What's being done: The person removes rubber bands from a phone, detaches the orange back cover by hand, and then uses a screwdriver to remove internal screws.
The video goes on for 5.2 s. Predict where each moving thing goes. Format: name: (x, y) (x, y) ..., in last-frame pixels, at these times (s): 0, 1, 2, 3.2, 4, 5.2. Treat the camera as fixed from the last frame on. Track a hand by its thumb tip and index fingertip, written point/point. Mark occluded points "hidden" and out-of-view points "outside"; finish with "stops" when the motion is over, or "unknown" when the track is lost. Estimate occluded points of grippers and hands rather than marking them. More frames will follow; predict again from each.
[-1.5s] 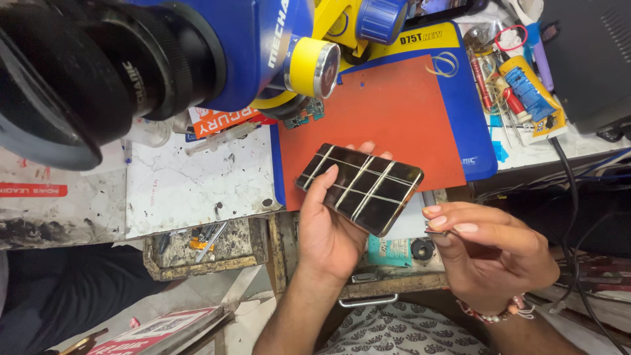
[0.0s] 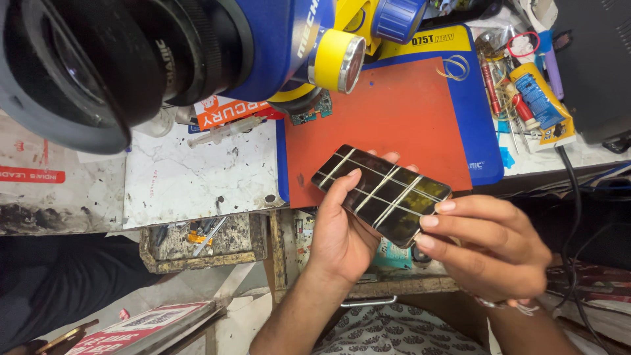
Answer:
black smartphone: (381, 195) (370, 185) (388, 163) (395, 156) (392, 159) (386, 157)
pale yellow rubber band: (397, 202) (392, 191) (404, 201) (402, 195) (394, 200) (394, 196)
pale yellow rubber band: (377, 189) (370, 180) (394, 178) (400, 172) (395, 178) (392, 178)
left hand: (353, 172)/(376, 155) (345, 163)/(371, 146) (372, 124)/(406, 117) (393, 121)/(421, 120) (392, 127)/(421, 122) (388, 127)/(414, 129)
right hand: (418, 233)/(422, 236) (421, 224)/(414, 224) (412, 196)/(423, 151) (434, 171)/(429, 144) (429, 179)/(429, 152) (424, 175)/(422, 151)

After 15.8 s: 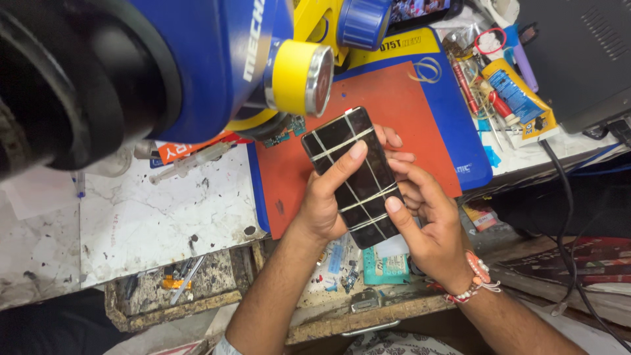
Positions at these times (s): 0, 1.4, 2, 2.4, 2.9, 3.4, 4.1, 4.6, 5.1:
black smartphone: (357, 177) (354, 178) (354, 179) (357, 179) (347, 173) (346, 171) (342, 175) (342, 174) (337, 168)
pale yellow rubber band: (369, 222) (372, 220) (372, 221) (374, 221) (370, 205) (357, 219) (357, 232) (395, 218) (389, 185)
pale yellow rubber band: (368, 198) (364, 199) (365, 201) (366, 199) (357, 183) (359, 186) (356, 188) (348, 185) (347, 177)
right hand: (391, 203)/(392, 164) (411, 205)/(392, 165) (407, 208)/(392, 165) (407, 209)/(393, 164) (390, 213)/(395, 167) (374, 226)/(367, 214) (373, 241)/(365, 220) (393, 236)/(396, 231) (376, 299)/(376, 280)

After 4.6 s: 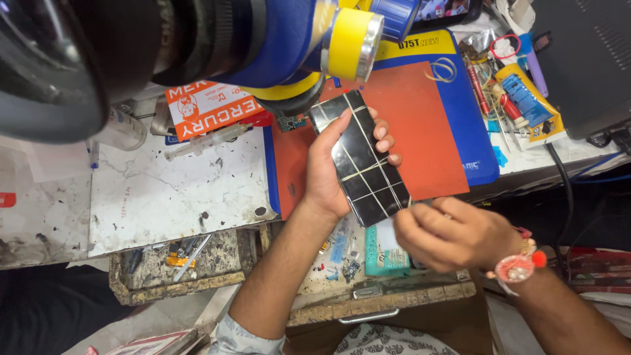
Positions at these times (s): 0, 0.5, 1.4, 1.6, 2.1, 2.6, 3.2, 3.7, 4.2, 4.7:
black smartphone: (360, 158) (356, 152) (369, 161) (379, 174) (372, 166) (371, 167) (365, 162) stops
pale yellow rubber band: (409, 203) (406, 172) (398, 111) stops
pale yellow rubber band: (365, 170) (364, 162) (375, 180) (383, 194) (368, 193) (361, 209) (400, 219) (435, 128) stops
left hand: (346, 112)/(371, 116) (333, 110)/(357, 108) (355, 118)/(389, 124) (369, 129)/(411, 138) (353, 113)/(395, 124) (351, 113)/(394, 126) (338, 108)/(379, 118) (324, 107)/(368, 111) (329, 112)/(374, 124) (332, 110)/(378, 123)
right hand: (405, 221)/(408, 216) (386, 280)/(387, 262) (407, 157)/(412, 140) (402, 146)/(407, 131) (378, 211)/(383, 181) (373, 247)/(372, 214) (411, 232)/(401, 219) (430, 154)/(431, 140) (389, 187)/(388, 146) (404, 189)/(399, 145)

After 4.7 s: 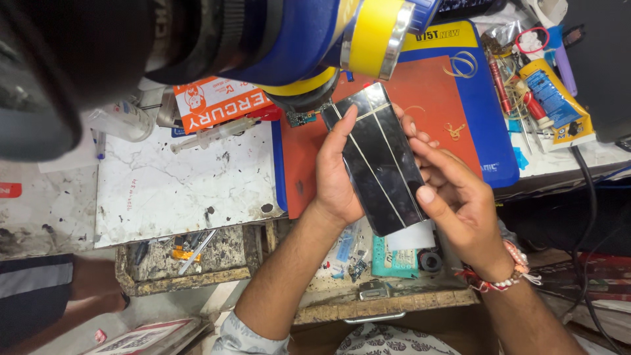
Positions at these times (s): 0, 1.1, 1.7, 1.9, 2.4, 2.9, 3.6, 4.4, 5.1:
black smartphone: (378, 159) (376, 156) (386, 164) (384, 166) (390, 167) stops
left hand: (345, 107)/(393, 122) (332, 109)/(382, 115) (359, 116)/(407, 134) (364, 126)/(409, 142) (332, 132)/(418, 145) (323, 126)/(416, 147) (324, 126)/(418, 159) (326, 124)/(417, 148) (327, 129)/(419, 149)
right hand: (417, 192)/(414, 145) (418, 205)/(436, 179) (420, 187)/(423, 150) (426, 192)/(425, 157) (430, 187)/(434, 166) stops

